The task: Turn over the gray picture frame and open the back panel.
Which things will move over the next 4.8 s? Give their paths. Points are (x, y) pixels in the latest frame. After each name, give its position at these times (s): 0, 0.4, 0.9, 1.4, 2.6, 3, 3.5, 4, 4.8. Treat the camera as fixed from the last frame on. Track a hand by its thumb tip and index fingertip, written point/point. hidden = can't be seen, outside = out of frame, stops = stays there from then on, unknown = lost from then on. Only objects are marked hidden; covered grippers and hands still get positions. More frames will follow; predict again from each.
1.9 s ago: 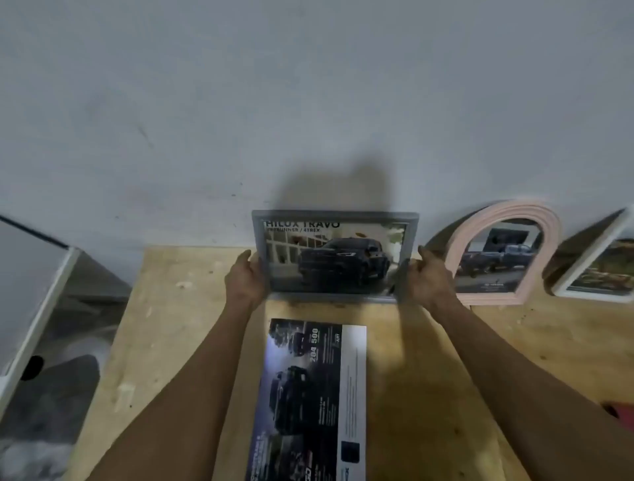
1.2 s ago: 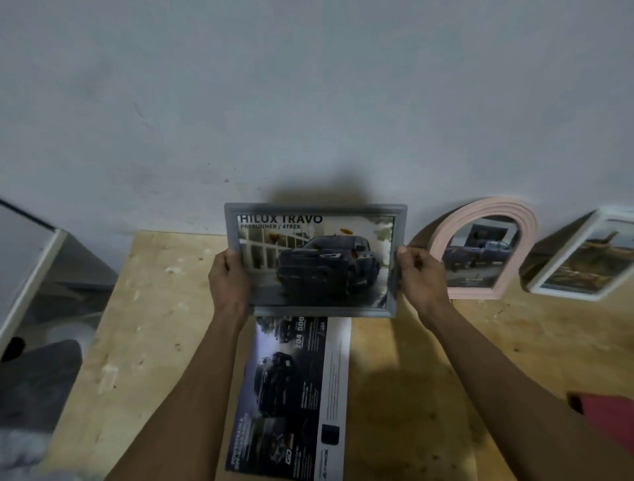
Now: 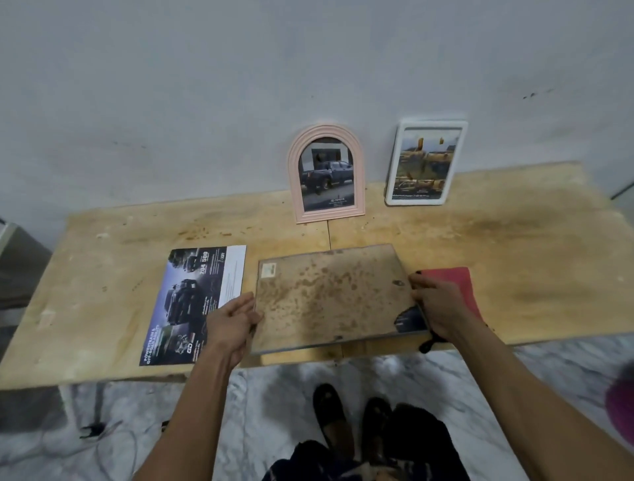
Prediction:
stained brown back panel: (335, 298) (338, 300) (339, 300) (340, 298) (343, 297) (343, 297) (344, 298) (361, 298) (378, 297)
left hand: (259, 320)/(256, 303) (301, 314)/(273, 296) (319, 321)/(288, 294) (332, 330)/(307, 285) (330, 330)/(306, 284) (330, 329)/(307, 284) (331, 341)/(298, 287) (333, 335)/(293, 283) (320, 355)/(285, 287)
right hand: (412, 296)/(406, 283) (395, 292)/(394, 286) (401, 301)/(405, 308) (401, 302)/(407, 304) (384, 303)/(407, 306) (379, 302)/(398, 296) (384, 304)/(401, 298) (399, 305)/(408, 300) (430, 296)/(433, 277)

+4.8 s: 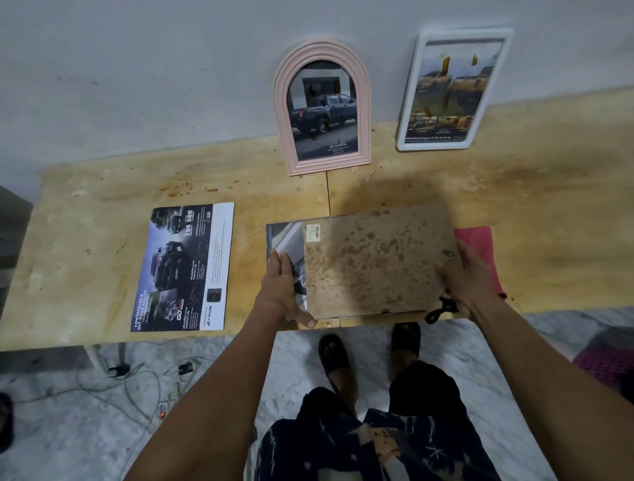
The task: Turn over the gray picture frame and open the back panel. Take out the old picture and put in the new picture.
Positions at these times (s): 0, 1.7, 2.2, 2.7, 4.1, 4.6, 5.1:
stained brown back panel: (381, 261) (414, 240) (455, 217) (453, 218) (477, 210) stops
left hand: (315, 324)/(277, 251) (370, 251)/(360, 235) (446, 224)/(417, 208) (454, 226)/(436, 216) (310, 271)/(280, 259) (282, 259)/(279, 260) (270, 255)/(275, 265)
right hand: (441, 262)/(447, 239) (486, 247)/(515, 234) (541, 205)/(566, 199) (541, 209)/(554, 201) (396, 279)/(394, 266) (388, 273)/(403, 251) (382, 259)/(405, 254)

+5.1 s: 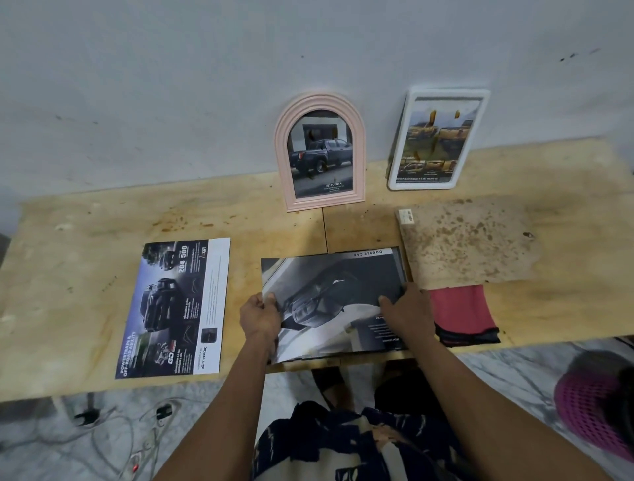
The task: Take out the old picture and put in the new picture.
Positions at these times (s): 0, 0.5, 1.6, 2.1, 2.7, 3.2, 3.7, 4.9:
Hilux Travo picture with gray reverse: (333, 304) (341, 304) (135, 315) (62, 320) (74, 315) stops
purple truck picture with car-interior reverse: (175, 306) (175, 306) (175, 306) (175, 306) (175, 306) (174, 305) (165, 310) (223, 313)
left hand: (269, 293)/(274, 302) (279, 300)/(277, 308) (74, 351)/(67, 353) (6, 351)/outside (30, 338)/(9, 334) (135, 321)/(128, 326) (132, 324)/(119, 332) (192, 328)/(196, 320)
right hand: (380, 296)/(402, 290) (403, 272)/(404, 284) (167, 308)/(169, 304) (96, 309)/(100, 309) (110, 300)/(109, 304) (202, 309)/(224, 297) (204, 299)/(206, 300) (259, 315)/(292, 307)

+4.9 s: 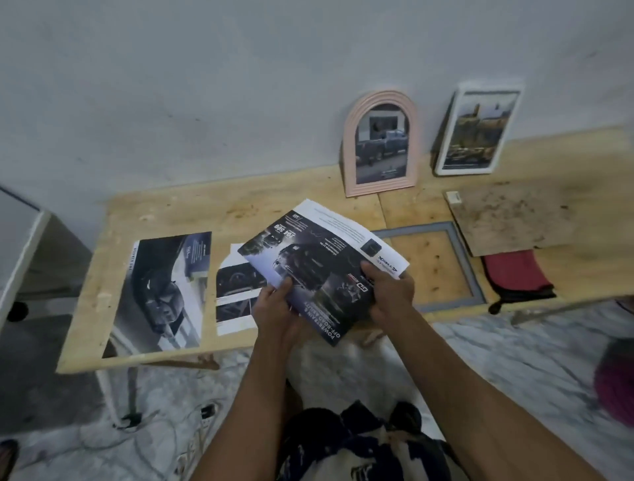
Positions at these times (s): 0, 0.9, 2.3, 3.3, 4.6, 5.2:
stained brown back panel: (512, 216) (512, 216) (512, 216) (487, 232) (406, 268) (421, 276)
purple truck picture with car-interior reverse: (322, 268) (407, 277) (411, 264) (375, 254) stops
left hand: (293, 282)/(295, 277) (372, 294)/(357, 291) (368, 286)/(343, 272) (505, 226)/(484, 228) (396, 256)/(362, 268) (362, 283)/(346, 275)
right hand: (356, 266)/(376, 265) (472, 279)/(471, 265) (458, 269)/(460, 255) (580, 211)/(577, 204) (463, 227)/(477, 228) (479, 249)/(492, 239)

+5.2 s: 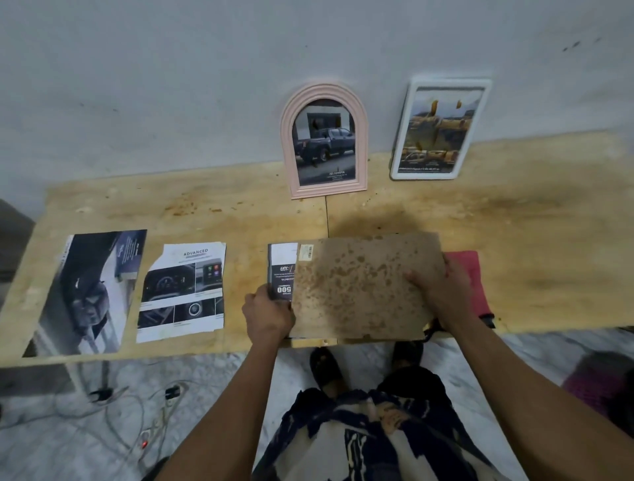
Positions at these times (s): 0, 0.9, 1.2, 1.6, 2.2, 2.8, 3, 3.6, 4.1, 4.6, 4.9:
gray picture frame: (338, 289) (338, 289) (338, 289) (338, 289) (338, 289) (338, 289) (338, 289) (338, 289) (339, 286) (338, 285) (337, 264)
stained brown back panel: (369, 286) (366, 282) (357, 283) (340, 284) (338, 284) (337, 284) (338, 283) (338, 283) (339, 285) (338, 284) (337, 260)
left hand: (284, 300)/(271, 288) (287, 309)/(269, 289) (281, 305)/(269, 288) (277, 299)/(269, 287) (327, 309)/(295, 265) (334, 305)/(308, 266) (337, 304)/(309, 265) (323, 327)/(305, 265) (298, 314)/(271, 274) (292, 299)/(266, 298) (280, 269)/(268, 269)
right hand: (409, 273)/(428, 260) (401, 263)/(433, 242) (393, 268)/(418, 251) (374, 271)/(402, 262) (352, 284)/(373, 243) (342, 281)/(360, 240) (342, 285)/(361, 243) (364, 327)/(363, 273) (371, 321)/(385, 269) (391, 280)/(401, 268) (408, 234)/(407, 250)

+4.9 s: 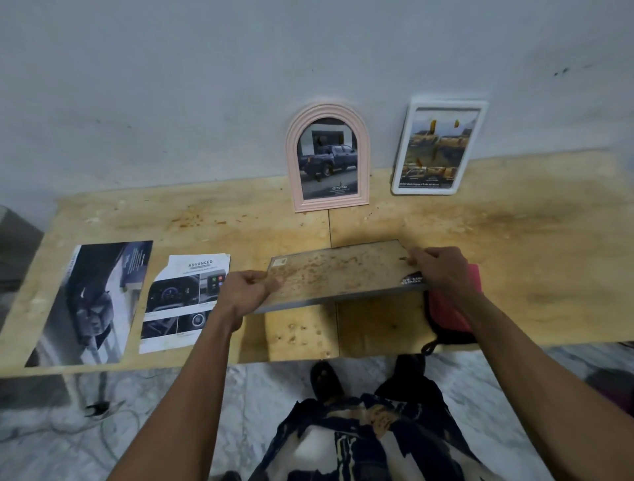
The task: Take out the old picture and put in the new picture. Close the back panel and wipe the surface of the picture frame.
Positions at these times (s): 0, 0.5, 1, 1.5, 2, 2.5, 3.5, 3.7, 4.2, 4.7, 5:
gray picture frame: (340, 276) (338, 238) (331, 270) (336, 303) (336, 296) stops
purple truck picture with car-interior reverse: hidden hidden (331, 270) (336, 303) (336, 297) stops
pink cloth with black trim: (456, 305) (456, 305) (456, 305) (456, 305) (456, 305) (456, 305) (426, 279) (412, 273) (394, 270) (366, 269) (339, 271)
left hand: (284, 280)/(272, 280) (243, 257)/(265, 258) (235, 251)/(247, 281) (267, 302)/(272, 295) (273, 304)/(277, 291) (276, 308)/(275, 305) (277, 307)/(270, 292) (274, 299)/(268, 285) stops
right hand: (409, 247)/(408, 262) (413, 207)/(404, 223) (404, 229)/(394, 236) (396, 289)/(401, 291) (394, 284)/(399, 275) (408, 295)/(411, 280) (426, 270)/(431, 267) (414, 263)/(416, 263) (384, 267)/(391, 262) (355, 267)/(359, 268) (329, 267)/(333, 269)

